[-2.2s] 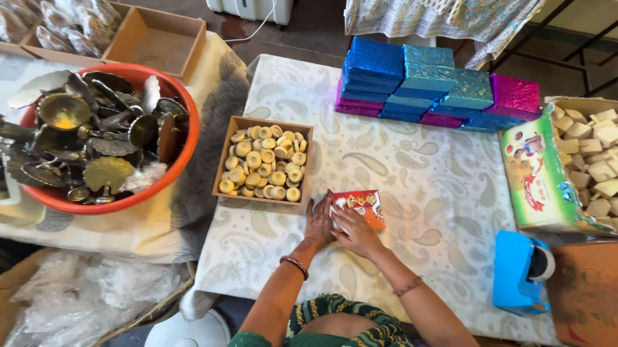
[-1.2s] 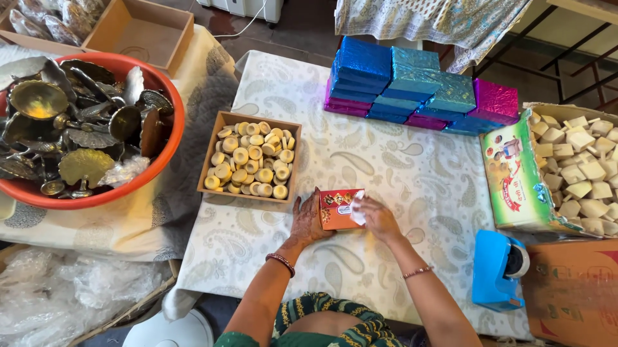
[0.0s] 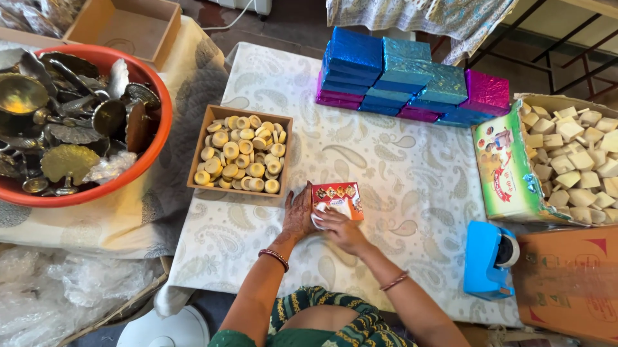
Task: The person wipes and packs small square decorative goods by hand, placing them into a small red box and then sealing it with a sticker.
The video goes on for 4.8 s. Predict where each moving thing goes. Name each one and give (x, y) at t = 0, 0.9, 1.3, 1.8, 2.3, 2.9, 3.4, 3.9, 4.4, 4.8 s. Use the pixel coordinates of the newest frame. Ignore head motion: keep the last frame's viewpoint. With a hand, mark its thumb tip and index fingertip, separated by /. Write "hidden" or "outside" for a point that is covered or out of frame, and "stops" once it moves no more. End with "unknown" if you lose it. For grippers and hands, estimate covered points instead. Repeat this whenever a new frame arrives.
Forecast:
white wiping cloth: (328, 213) (348, 206) (320, 205) (348, 187) (353, 189) (356, 208) (316, 195) (348, 201) (318, 201) (351, 204)
left hand: (324, 224)/(311, 184) (328, 226)/(306, 180) (320, 221)/(313, 182) (329, 233)/(306, 180) (329, 230)/(303, 181) (324, 226)/(311, 184) (322, 220)/(313, 185) (327, 231)/(308, 183) (321, 224)/(314, 189) (315, 216)/(307, 181)
right hand: (320, 230)/(311, 221) (346, 205)/(346, 198) (311, 225)/(310, 203) (341, 204)/(335, 189) (322, 191)/(330, 180) (336, 221)/(355, 199) (306, 216)/(311, 188) (345, 205)/(344, 191) (305, 226)/(311, 193) (355, 210)/(348, 191)

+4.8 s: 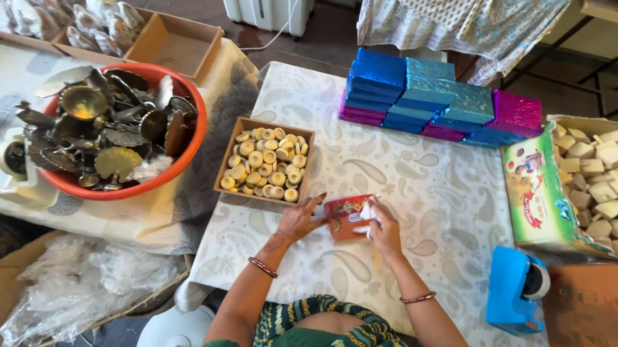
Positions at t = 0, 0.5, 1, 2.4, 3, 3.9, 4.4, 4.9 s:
small red printed box: (350, 218) (349, 220) (358, 211) (357, 212) (355, 209) (361, 212) (352, 210) (352, 212)
white wiping cloth: (367, 217) (357, 197) (356, 230) (351, 198) (368, 228) (350, 224) (369, 190) (361, 196)
left hand: (330, 226)/(324, 192) (344, 249)/(331, 208) (341, 233)/(328, 193) (345, 232)/(344, 213) (341, 231)/(341, 212) (340, 234)/(327, 197) (343, 230)/(339, 206) (346, 233)/(342, 211)
right hand: (371, 223)/(363, 204) (345, 205)/(360, 186) (360, 236)/(350, 230) (349, 198)/(354, 193) (368, 241)/(372, 234) (346, 242)/(338, 223) (355, 197)/(349, 184) (351, 206)/(365, 186)

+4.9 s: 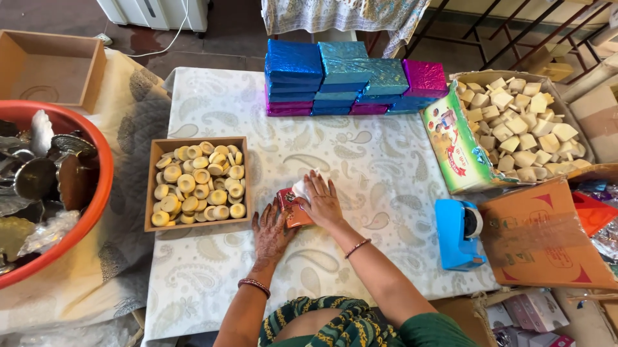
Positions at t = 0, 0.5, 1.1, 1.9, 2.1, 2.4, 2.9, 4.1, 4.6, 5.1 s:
white wiping cloth: (303, 188) (317, 204) (289, 202) (320, 195) (331, 192) (313, 185) (303, 190) (314, 200) (293, 215) (307, 175)
left hand: (298, 229)/(288, 207) (294, 228)/(285, 208) (292, 229)/(273, 197) (295, 226)/(285, 201) (297, 224)/(286, 204) (296, 225)/(286, 204) (293, 224)/(285, 203) (297, 225)/(279, 199) stops
right hand: (296, 200)/(305, 176) (321, 222)/(316, 203) (294, 222)/(283, 205) (281, 195)/(280, 180) (292, 186)/(295, 180) (315, 191)/(319, 176) (287, 209)/(298, 183) (311, 189)/(318, 174) (305, 231)/(288, 219) (306, 182)/(306, 175)

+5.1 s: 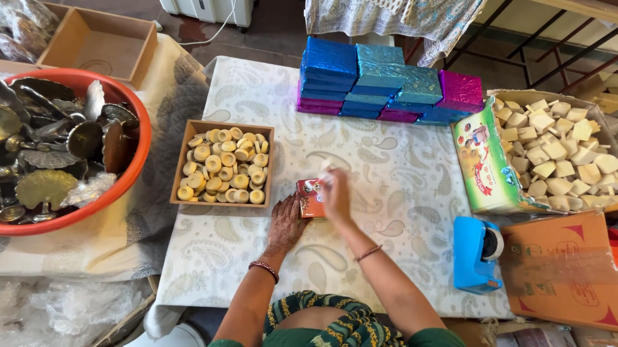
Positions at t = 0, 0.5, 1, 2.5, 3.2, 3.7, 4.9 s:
white wiping cloth: (327, 171) (318, 184) (339, 180) (341, 174) (327, 192) (309, 199) (328, 183)
right hand: (326, 177)/(327, 170) (298, 197)/(313, 179) (334, 195)/(331, 184) (302, 191)/(313, 162) (320, 189)/(329, 167) (300, 207)/(304, 182) (323, 179)/(335, 169)

